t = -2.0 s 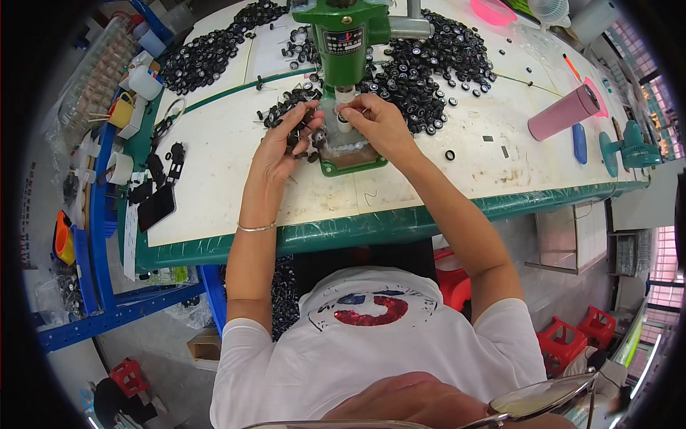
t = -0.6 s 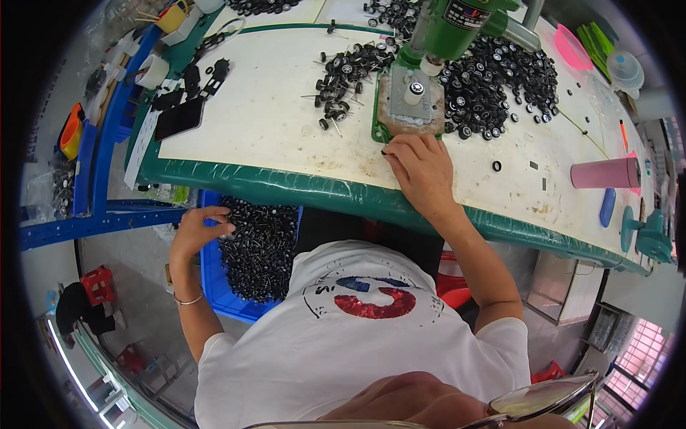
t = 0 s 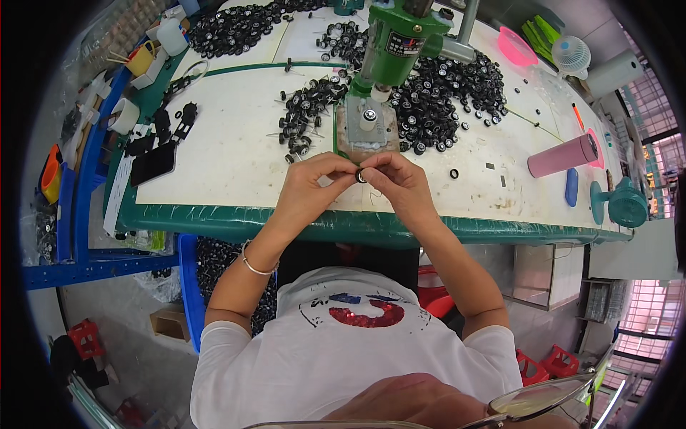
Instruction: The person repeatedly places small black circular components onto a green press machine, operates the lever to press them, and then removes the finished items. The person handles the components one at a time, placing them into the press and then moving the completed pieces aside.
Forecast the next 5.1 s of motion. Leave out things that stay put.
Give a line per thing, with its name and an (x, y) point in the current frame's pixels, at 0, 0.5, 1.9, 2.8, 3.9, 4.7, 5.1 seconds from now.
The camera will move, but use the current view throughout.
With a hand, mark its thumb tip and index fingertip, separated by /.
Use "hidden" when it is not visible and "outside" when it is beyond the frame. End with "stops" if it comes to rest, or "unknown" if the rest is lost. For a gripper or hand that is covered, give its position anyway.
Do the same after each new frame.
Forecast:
metal press lever with red knob: (468, 21) (468, 21) (473, 40) (464, 25) (468, 21) stops
black wheel with axle: (361, 175) (363, 109) hidden (278, 111) (326, 109) hidden hidden
small black wheel: hidden hidden hidden hidden (383, 111) (370, 117) (370, 117)
left hand: (354, 180)/(357, 169) (358, 119)/(356, 111) (375, 114)/(375, 109) (298, 114)/(299, 108) (347, 115)/(347, 105) (377, 109)/(376, 102) (379, 109)/(379, 104)
right hand: (365, 174)/(363, 167) (441, 105)/(433, 97) unknown

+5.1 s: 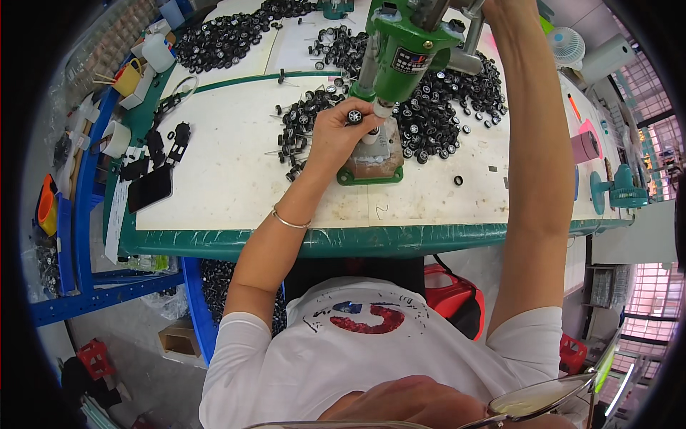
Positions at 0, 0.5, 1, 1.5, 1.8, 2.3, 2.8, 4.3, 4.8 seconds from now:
metal press lever with red knob: (475, 30) (493, 44) (497, 49) (473, 32) (473, 32) (473, 32) (473, 32) (484, 35) (492, 54)
bunch of black wheels with axles: (354, 116) (351, 118) (345, 119) (269, 139) (292, 165) (302, 149) (307, 124) (344, 118) (347, 122)
small black wheel: hidden hidden hidden hidden (421, 156) (422, 155) (368, 128) stops
left hand: (380, 119)/(379, 114) (377, 122)/(375, 116) (373, 121)/(374, 115) (296, 135)/(300, 133) (304, 168)/(297, 157) (327, 129)/(321, 125) (342, 121)/(340, 116) (377, 122)/(375, 116) (376, 125)/(375, 118)
right hand: outside outside/(564, 13) unknown

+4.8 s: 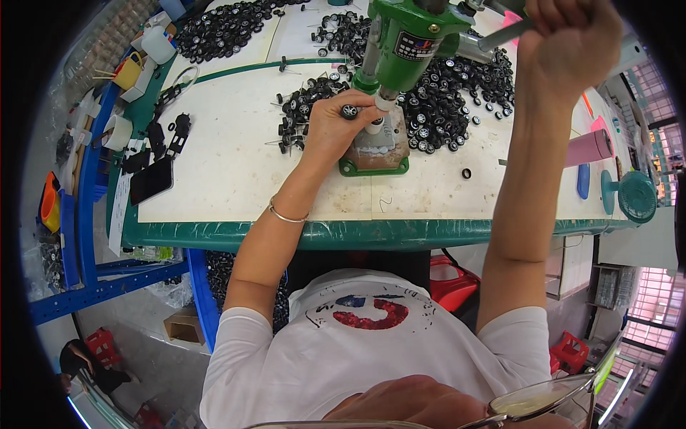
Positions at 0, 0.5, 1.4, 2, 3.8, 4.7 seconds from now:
metal press lever with red knob: (504, 35) (539, 47) (480, 19) (480, 19) (481, 16) (491, 20)
bunch of black wheels with axles: (349, 110) (348, 105) (280, 117) (313, 158) (351, 101) (346, 105)
small black wheel: hidden hidden hidden (426, 141) (376, 118) (376, 118)
left hand: (380, 113)/(379, 106) (381, 111)/(377, 97) (317, 118)/(316, 113) (328, 166)/(332, 154) (387, 107)/(384, 100) (382, 107)/(379, 104)

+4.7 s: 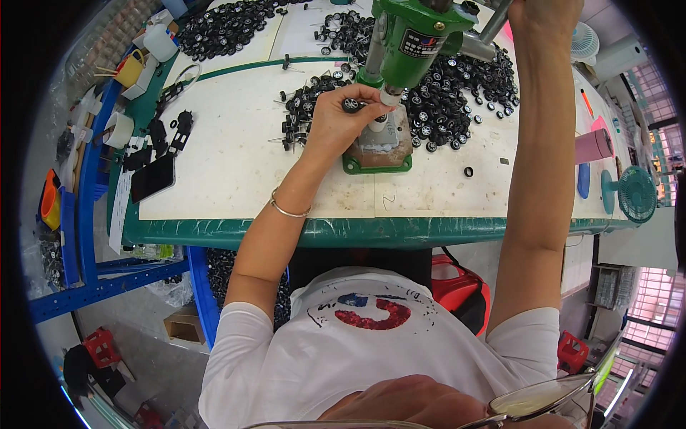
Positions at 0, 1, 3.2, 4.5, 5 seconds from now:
metal press lever with red knob: (495, 21) (486, 25) (487, 9) stops
black wheel with axle: hidden hidden (302, 129) (358, 88) (366, 97)
small black wheel: hidden hidden (435, 149) (382, 112) (379, 115)
left hand: (387, 106)/(383, 103) (381, 106)/(374, 101) (318, 136)/(296, 147) (360, 101)/(356, 94) (365, 110)/(361, 104)

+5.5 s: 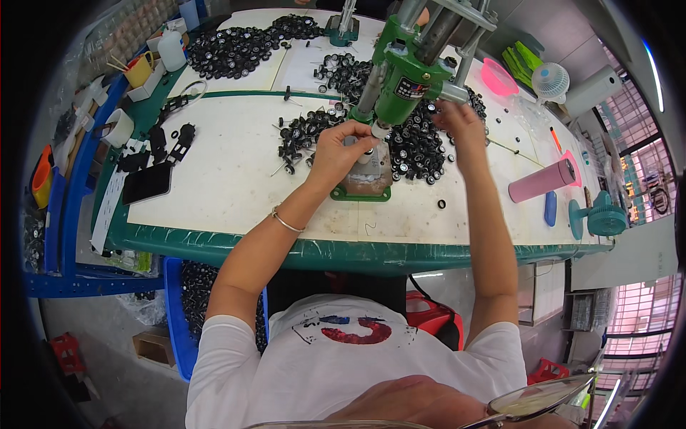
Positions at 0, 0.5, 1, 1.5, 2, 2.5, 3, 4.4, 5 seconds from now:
metal press lever with red knob: (467, 59) (463, 70) (473, 84) (491, 87) (462, 61) (463, 66) (463, 66) (463, 66) (468, 71)
black wheel with axle: hidden hidden hidden hidden (290, 135) (310, 165) (299, 166) (342, 139) (343, 137)
small black wheel: hidden hidden hidden hidden hidden (393, 176) (394, 183) (365, 151) (365, 151)
left hand: (374, 142)/(373, 139) (373, 145)/(373, 140) (370, 147)/(370, 142) (372, 147)/(371, 127) (306, 147)/(306, 139) (310, 165)/(313, 160) (305, 170)/(306, 162) (371, 146)/(371, 140) (374, 145)/(373, 139)
right hand: (445, 105)/(440, 96) outside (558, 40)/(541, 62) (548, 45)/(534, 72) (477, 19)/(464, 28) (400, 179)/(400, 171) (395, 190)/(398, 183) (477, 49)/(460, 45) outside/(502, 16)

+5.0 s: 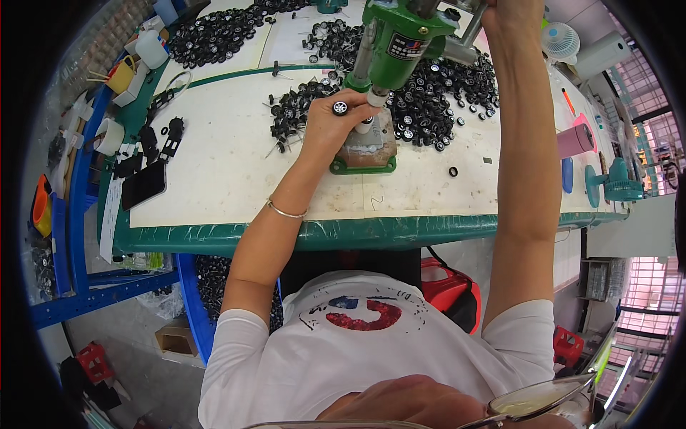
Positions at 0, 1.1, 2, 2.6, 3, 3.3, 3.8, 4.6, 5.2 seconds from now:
metal press lever with red knob: (474, 24) (481, 37) (473, 24) (473, 24) (473, 24) (473, 24) (473, 24) (471, 25) (507, 43)
black wheel with axle: (340, 107) (347, 115) (328, 111) (316, 109) (320, 114) (323, 117) (336, 112) (343, 110) (342, 115)
black wheel with axle: hidden hidden hidden (330, 102) (331, 107) (334, 109) (349, 105) (358, 104) (354, 109)
black wheel with axle: hidden hidden hidden (343, 100) (346, 102) (351, 104) (365, 101) hidden hidden
small black wheel: hidden hidden hidden (416, 134) (412, 119) (367, 116) stops
left hand: (374, 113)/(374, 106) (376, 113)/(379, 97) (308, 131)/(297, 124) (348, 109)/(345, 108) (350, 112)/(348, 104) (354, 115)/(350, 106) (364, 114)/(361, 103) (373, 112)/(371, 101) (373, 115)/(369, 104)
right hand: outside outside (447, 107)/(445, 106) (406, 137)/(410, 132) (408, 122)/(408, 115) (370, 113)/(364, 108) (379, 99)/(371, 93) outside unknown

